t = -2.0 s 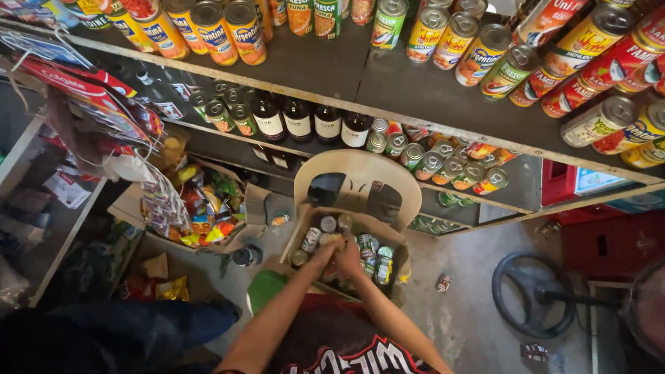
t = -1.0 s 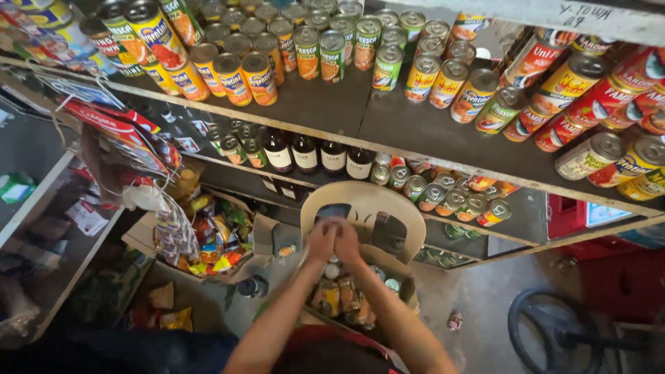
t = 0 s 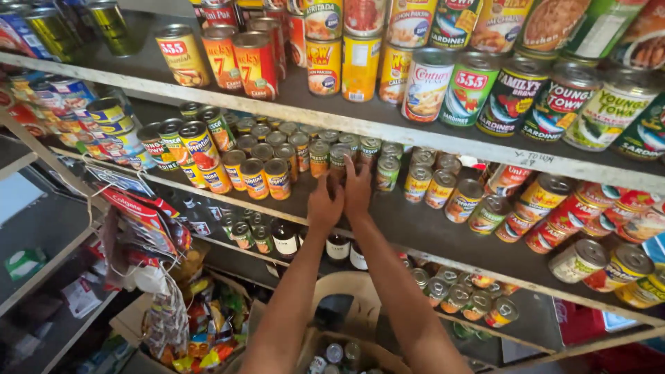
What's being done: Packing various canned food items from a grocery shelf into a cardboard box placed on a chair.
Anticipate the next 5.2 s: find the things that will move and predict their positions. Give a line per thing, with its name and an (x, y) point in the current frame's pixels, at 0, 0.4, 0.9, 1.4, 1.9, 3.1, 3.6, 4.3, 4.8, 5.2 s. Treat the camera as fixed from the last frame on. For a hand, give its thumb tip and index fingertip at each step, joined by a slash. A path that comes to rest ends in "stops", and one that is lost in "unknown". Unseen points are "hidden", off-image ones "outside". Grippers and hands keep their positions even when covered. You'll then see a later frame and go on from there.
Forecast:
green and orange Fresca tuna can: (340, 162) (337, 182) (347, 271) outside hidden hidden hidden hidden hidden hidden
light green can with red picture: (488, 214) (488, 214) (488, 214) (488, 214) (488, 214) (488, 214) (516, 228) (453, 314) outside outside
left hand: (339, 184)/(328, 169) (337, 186)/(326, 170) (337, 280)/(339, 262) outside outside (487, 222)/(483, 206) (484, 231)/(480, 214) (451, 322)/(439, 289) outside outside
right hand: (343, 174)/(347, 152) (341, 181)/(345, 174) (335, 277)/(360, 261) outside outside (473, 218)/(483, 205) (481, 223)/(509, 218) (435, 310)/(460, 311) outside outside

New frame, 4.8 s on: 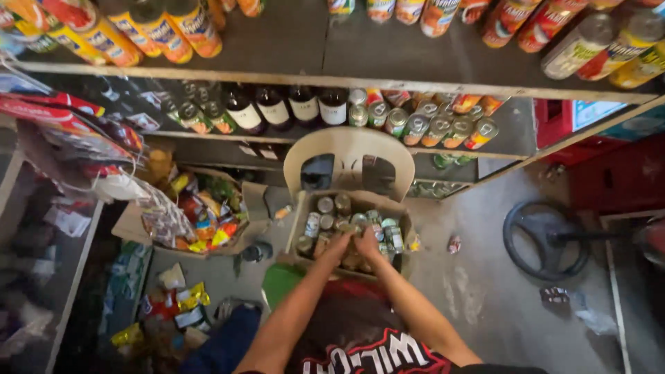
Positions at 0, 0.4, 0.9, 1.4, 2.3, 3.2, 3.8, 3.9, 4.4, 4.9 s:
light green can with red picture: (357, 224) (345, 232) hidden hidden hidden hidden hidden hidden hidden hidden
yellow and blue Argentina can: (439, 16) (439, 16) (439, 16) (439, 16) (474, 11) (357, 225) hidden hidden hidden hidden
yellow Wow Ulam can: (409, 9) (409, 9) (409, 9) (409, 9) (409, 9) (409, 9) (409, 9) (409, 9) (409, 9) outside
left hand: (358, 224)/(355, 225) (356, 238)/(344, 235) (371, 176)/(368, 171) outside (460, 30)/outside (364, 226)/(352, 228) (346, 232)/(339, 225) (346, 226)/(340, 222) (394, 89)/(395, 71) outside
right hand: (353, 232)/(360, 220) (346, 249)/(353, 223) (367, 172)/(366, 167) outside (452, 25)/outside (353, 229)/(360, 224) (344, 238)/(342, 232) (342, 234)/(341, 225) (387, 88)/(394, 79) outside

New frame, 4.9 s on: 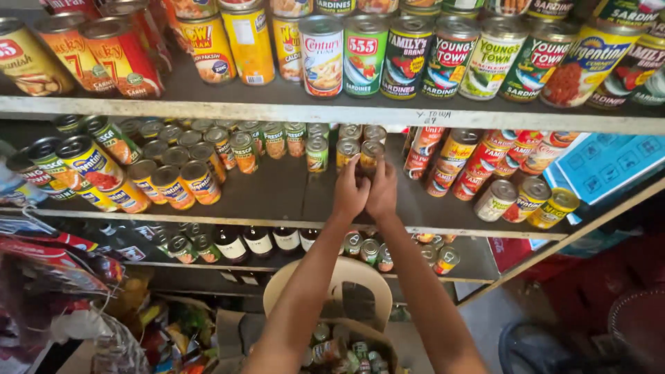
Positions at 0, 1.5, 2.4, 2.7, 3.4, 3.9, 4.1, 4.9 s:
yellow Wow Ulam can: (370, 158) (353, 304) outside outside (351, 371) stops
yellow Wow Ulam can: (347, 154) (347, 154) (347, 154) (347, 154) (347, 154) (347, 154) (344, 154) (354, 215)
left hand: (366, 177)/(358, 154) (349, 303)/(349, 296) outside outside (351, 233)/(349, 219) (340, 172)/(326, 149) (339, 173)/(327, 150) (349, 221)/(347, 203)
right hand: (366, 175)/(380, 151) (347, 300)/(362, 286) outside/(359, 373) outside (348, 230)/(354, 217) (344, 170)/(354, 142) (350, 158)/(352, 150) (347, 223)/(376, 207)

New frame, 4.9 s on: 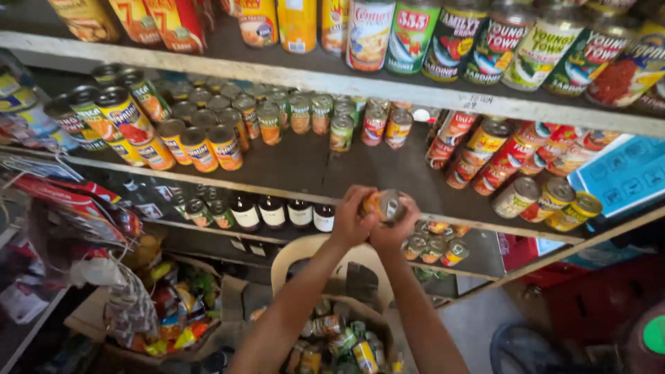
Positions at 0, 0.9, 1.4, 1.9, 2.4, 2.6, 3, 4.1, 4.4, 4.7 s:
yellow Wow Ulam can: (381, 206) (333, 358) (329, 358) (322, 357) hidden hidden hidden hidden hidden hidden
green and white tuna can: (341, 134) (341, 134) (341, 134) (341, 134) (335, 126) (336, 131) (337, 142) (336, 316) (332, 338) (326, 336)
left hand: (374, 212)/(373, 193) (346, 358)/(339, 362) (341, 363)/(339, 359) (340, 232)/(342, 223) (341, 148)/(317, 121) (343, 148)/(321, 122) (337, 146)/(328, 130) (332, 304)/(340, 309) (338, 336)/(337, 332) (331, 335)/(328, 340)
right hand: (371, 213)/(402, 200) (333, 362)/(340, 345) (330, 355)/(335, 343) (335, 231)/(340, 219) (337, 145)/(348, 118) (335, 147)/(344, 123) (337, 146)/(349, 132) (332, 316)/(347, 300) (330, 340)/(342, 323) (325, 340)/(331, 319)

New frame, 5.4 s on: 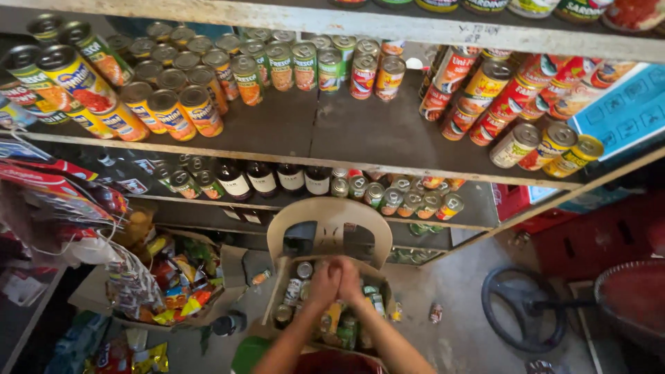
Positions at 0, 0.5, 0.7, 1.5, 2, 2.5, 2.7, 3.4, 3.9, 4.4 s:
yellow Wow Ulam menudo can: (483, 86) (483, 86) (483, 86) (473, 89) (440, 131) (370, 225) (353, 252) (344, 295) (345, 315) hidden
left hand: (340, 268)/(336, 259) (420, 156)/(414, 142) (448, 119)/(440, 102) (456, 117)/(452, 97) (442, 144)/(433, 117) (370, 221)/(376, 217) (355, 248)/(358, 249) (350, 297)/(348, 294) (351, 323)/(350, 319) (356, 272)/(356, 266)
right hand: (334, 267)/(333, 258) (414, 151)/(429, 130) (443, 109)/(486, 72) (457, 105)/(488, 91) (428, 138)/(468, 124) (365, 232)/(383, 211) (354, 254)/(363, 238) (339, 303)/(356, 285) (349, 325)/(354, 306) (348, 272)/(354, 260)

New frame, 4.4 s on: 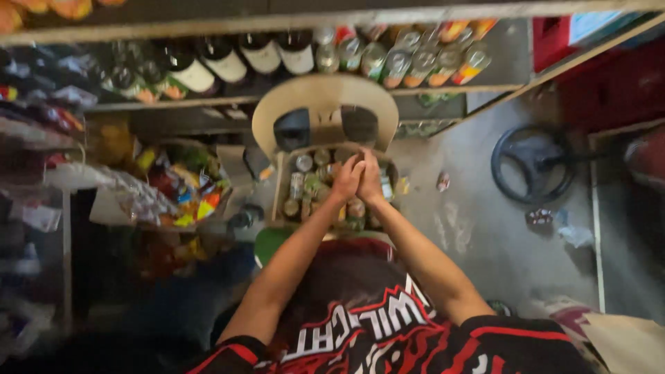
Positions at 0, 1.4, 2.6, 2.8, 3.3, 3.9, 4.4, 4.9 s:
red Uni-Pak can: hidden outside (378, 145) (365, 167) (357, 166) (365, 162) (371, 171) (371, 171)
left hand: (363, 160)/(363, 151) outside (373, 140)/(383, 139) (372, 162)/(377, 163) (360, 172)/(365, 170) (361, 174)/(360, 174) (398, 73)/(402, 64) outside
right hand: (353, 162)/(359, 146) outside (374, 142)/(393, 121) (361, 169)/(369, 155) (352, 176)/(365, 156) (356, 174)/(363, 162) (398, 59)/(409, 34) outside

